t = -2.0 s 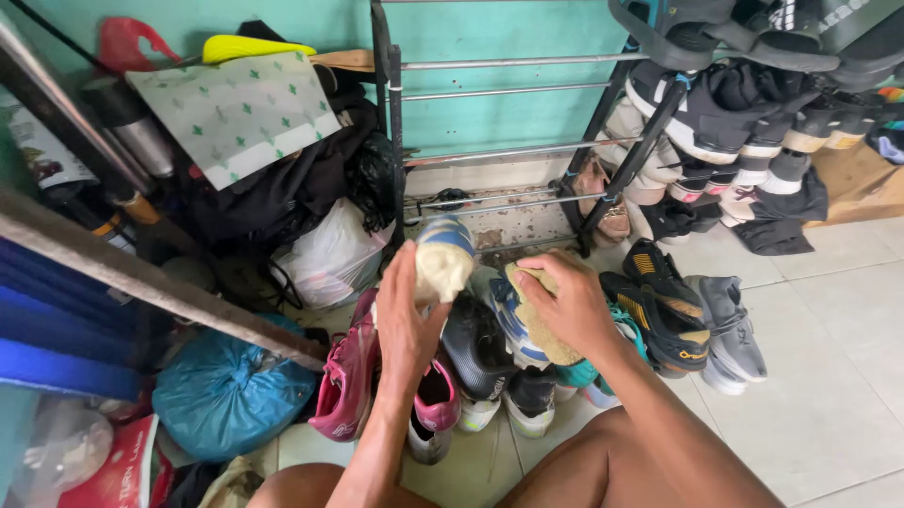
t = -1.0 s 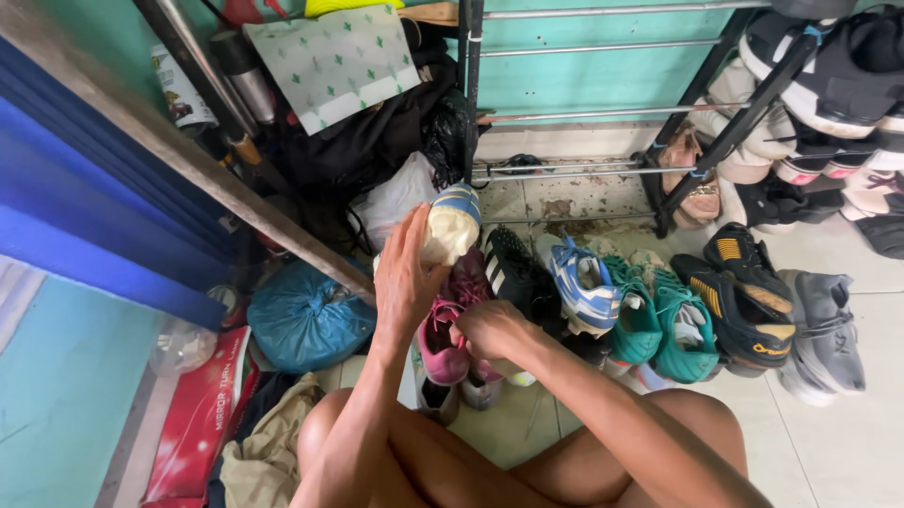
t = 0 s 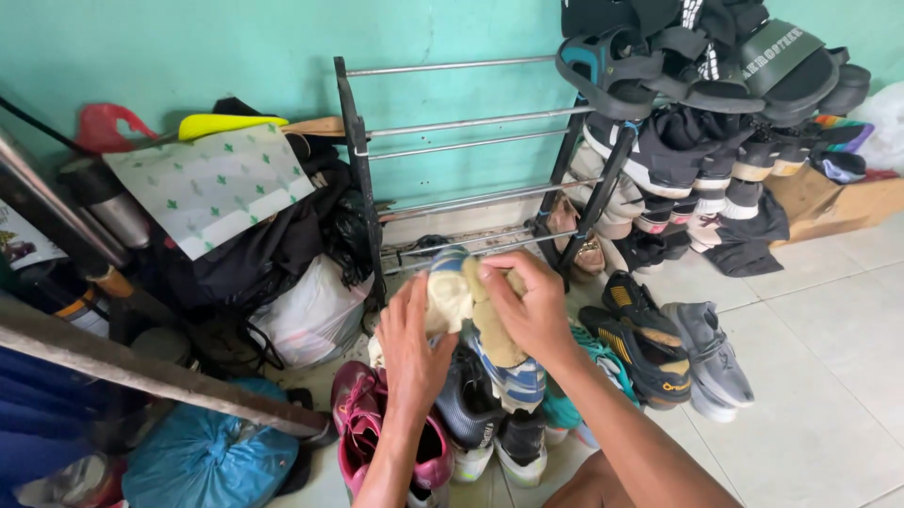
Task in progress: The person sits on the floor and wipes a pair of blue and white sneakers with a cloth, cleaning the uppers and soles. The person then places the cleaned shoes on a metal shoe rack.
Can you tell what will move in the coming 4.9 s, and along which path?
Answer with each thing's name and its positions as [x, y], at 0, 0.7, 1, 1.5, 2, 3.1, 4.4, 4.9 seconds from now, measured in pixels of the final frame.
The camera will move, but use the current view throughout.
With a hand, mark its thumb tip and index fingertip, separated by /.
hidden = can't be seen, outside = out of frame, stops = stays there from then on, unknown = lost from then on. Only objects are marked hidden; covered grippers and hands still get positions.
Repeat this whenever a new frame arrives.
blue and white sneaker with cream sole: [448, 292] [434, 298] [421, 297] [420, 296] [421, 298] [429, 285] [422, 286] [442, 314]
tan cloth with dark edge: [493, 313] [471, 337] [459, 338] [472, 370] [469, 365] [463, 366] [466, 361] [516, 340]
left hand: [453, 331]/[423, 272] [451, 347]/[407, 282] [442, 333]/[384, 279] [435, 311]/[386, 267] [444, 315]/[372, 296] [410, 322]/[377, 316] [391, 313]/[390, 328] [410, 334]/[344, 293]
right hand: [480, 270]/[478, 265] [454, 279]/[453, 273] [458, 282]/[457, 280] [460, 306]/[459, 298] [471, 311]/[469, 300] [441, 323]/[434, 314] [446, 313]/[436, 301] [500, 280]/[517, 257]

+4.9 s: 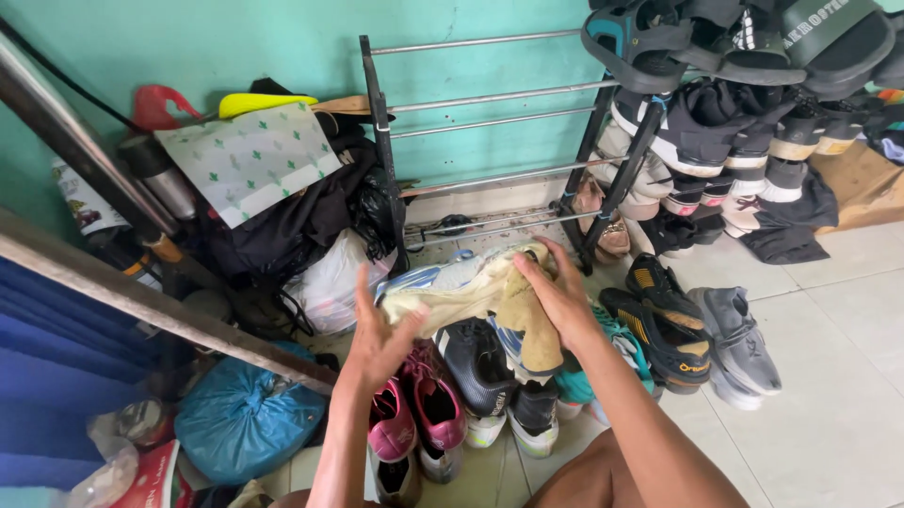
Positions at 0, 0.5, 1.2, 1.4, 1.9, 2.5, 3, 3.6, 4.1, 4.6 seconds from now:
blue and white sneaker with cream sole: [456, 286] [463, 306] [481, 276] [475, 281] [459, 285] [456, 285] [457, 284] [453, 284] [453, 289] [460, 308]
tan cloth with dark edge: [527, 313] [535, 331] [505, 375] [506, 346] [497, 345] [492, 338] [490, 339] [521, 272] [479, 300] [491, 281]
left hand: [425, 304]/[366, 266] [427, 353]/[426, 302] [446, 337]/[446, 297] [450, 339]/[447, 302] [439, 337]/[433, 302] [440, 351]/[428, 307] [441, 351]/[422, 310] [437, 352]/[417, 309] [439, 358]/[425, 316] [450, 362]/[448, 322]
right hand: [512, 254]/[531, 234] [509, 266]/[546, 253] [473, 318]/[470, 311] [489, 295]/[485, 286] [478, 315]/[470, 299] [486, 280]/[479, 274] [485, 273]/[484, 263] [548, 229]/[551, 217] [468, 293]/[477, 270] [484, 263]/[486, 238]

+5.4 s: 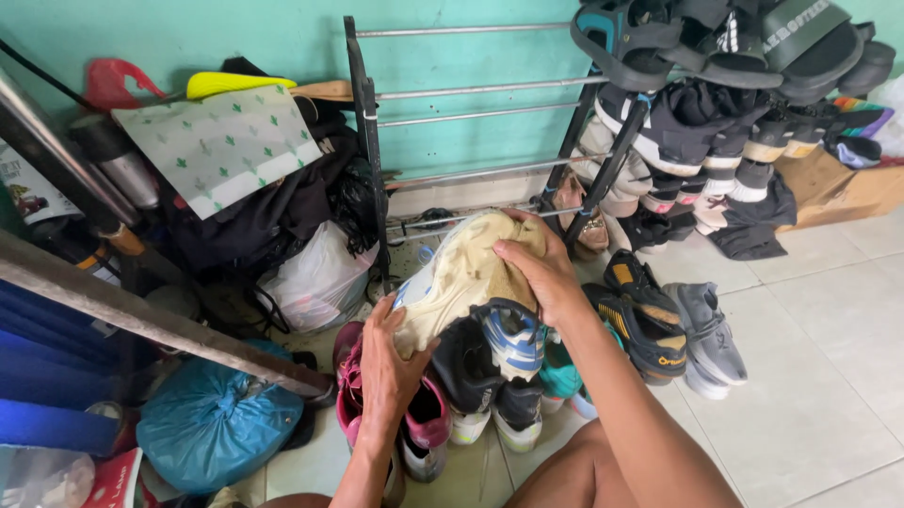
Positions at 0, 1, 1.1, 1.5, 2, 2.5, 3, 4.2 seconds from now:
blue and white sneaker with cream sole: [455, 278] [462, 301] [456, 303] [469, 281] [461, 297] [437, 297] [424, 292] [420, 298]
tan cloth with dark edge: [518, 268] [511, 246] [500, 267] [520, 276] [511, 264] [482, 341] [462, 319] [459, 320]
pink sneaker: [352, 381] [352, 381] [352, 381] [352, 381] [352, 381] [352, 381] [365, 388] [370, 400]
left hand: [435, 340]/[400, 312] [485, 316]/[463, 291] [478, 317]/[461, 298] [484, 312]/[456, 281] [479, 324]/[476, 301] [438, 297]/[395, 250] [358, 351]/[350, 324] [376, 392]/[367, 383]
right hand: [494, 246]/[501, 217] [509, 218]/[515, 197] [486, 240]/[498, 210] [523, 245]/[518, 220] [504, 256]/[508, 228] [469, 314]/[468, 286] [436, 315]/[457, 276] [433, 322]/[454, 284]

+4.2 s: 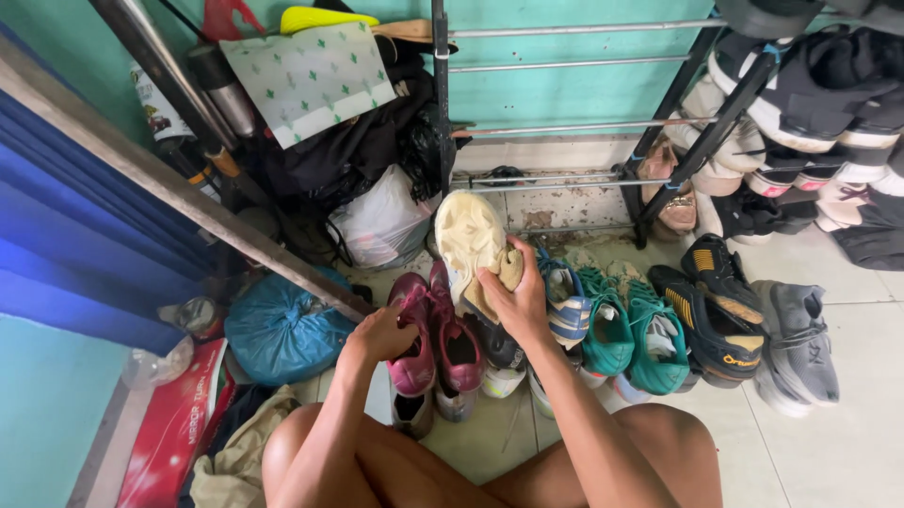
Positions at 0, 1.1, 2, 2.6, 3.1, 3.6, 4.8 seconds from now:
blue and white sneaker with cream sole: [468, 247] [464, 246] [462, 250] [479, 251] [473, 249] [475, 250] [497, 240]
tan cloth with dark edge: [503, 275] [476, 213] [510, 255] [528, 241] [519, 256] [508, 230] [523, 216]
pink sneaker: [411, 336] [367, 291] stops
left hand: [418, 331]/[412, 322] [486, 260]/[476, 214] [471, 239]/[457, 199] [482, 242]/[468, 195] [478, 237]/[462, 194] [482, 236]/[462, 198] [501, 265]/[496, 227]
right hand: [476, 272]/[504, 238] [458, 205]/[456, 181] [500, 249]/[505, 230] [517, 234]/[526, 209] [506, 257]/[512, 235] [494, 230]/[507, 206] [519, 214]/[524, 191]

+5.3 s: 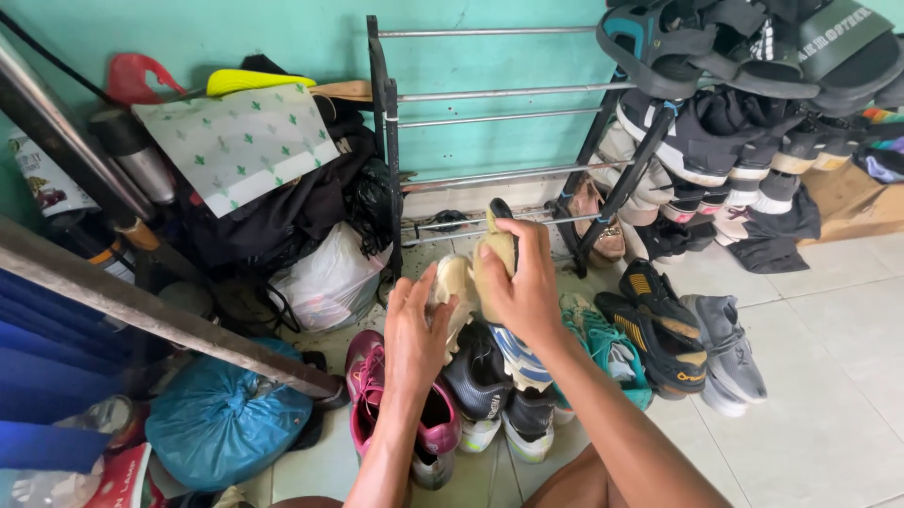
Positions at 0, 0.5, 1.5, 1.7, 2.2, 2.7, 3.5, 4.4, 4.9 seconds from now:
blue and white sneaker with cream sole: [453, 296] [439, 313] [429, 313] [426, 305] [424, 318] [435, 313] [461, 330] [456, 349] [457, 368]
tan cloth with dark edge: [494, 264] [461, 272] [452, 277] [457, 297] [443, 268] [478, 285] [526, 283] [477, 314] [467, 295]
left hand: [450, 301]/[434, 269] [434, 308]/[426, 266] [421, 309]/[418, 259] [412, 306]/[407, 256] [421, 308]/[413, 257] [419, 313]/[431, 255] [462, 287]/[449, 242] [453, 292]/[450, 260] [455, 321]/[454, 283]
right hand: [488, 249]/[499, 220] [459, 284]/[462, 257] [454, 293]/[448, 278] [455, 327]/[449, 302] [435, 284]/[439, 262] [467, 284]/[471, 250] [515, 280]/[530, 241] [469, 340]/[470, 318] [460, 285]/[458, 263]

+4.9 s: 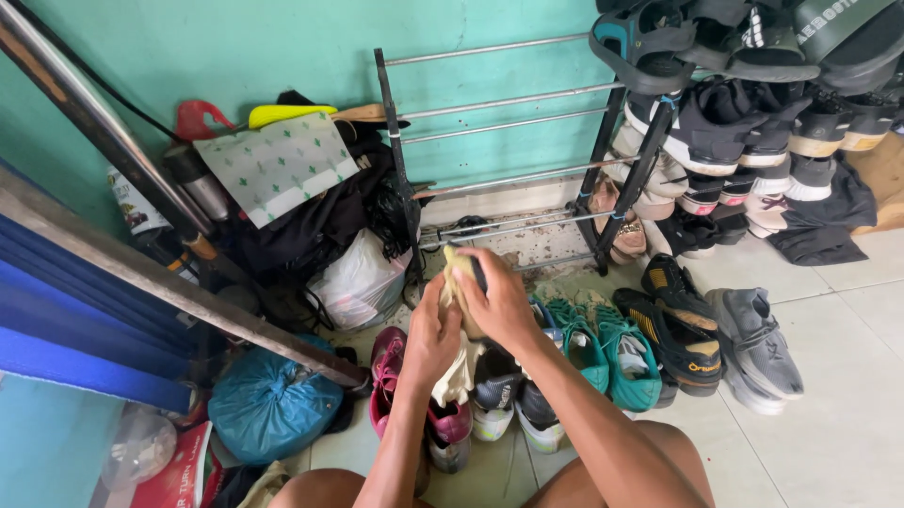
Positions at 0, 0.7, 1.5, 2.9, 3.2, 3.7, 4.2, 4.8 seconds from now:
tan cloth with dark edge: [465, 285] [474, 281] [460, 286] [478, 306] [472, 301] [471, 307] [463, 297] [473, 316]
left hand: [454, 308]/[453, 275] [435, 299]/[432, 257] [429, 299]/[427, 262] [430, 302]/[433, 271] [435, 302]/[429, 269] [444, 284]/[417, 256] [440, 282]/[447, 278] [438, 277]/[444, 275]
right hand: [458, 276]/[456, 256] [461, 275]/[472, 248] [443, 278]/[454, 266] [468, 292]/[466, 274] [458, 283]/[466, 272] [457, 303]/[467, 272] [453, 299]/[460, 273] [465, 322]/[472, 294]

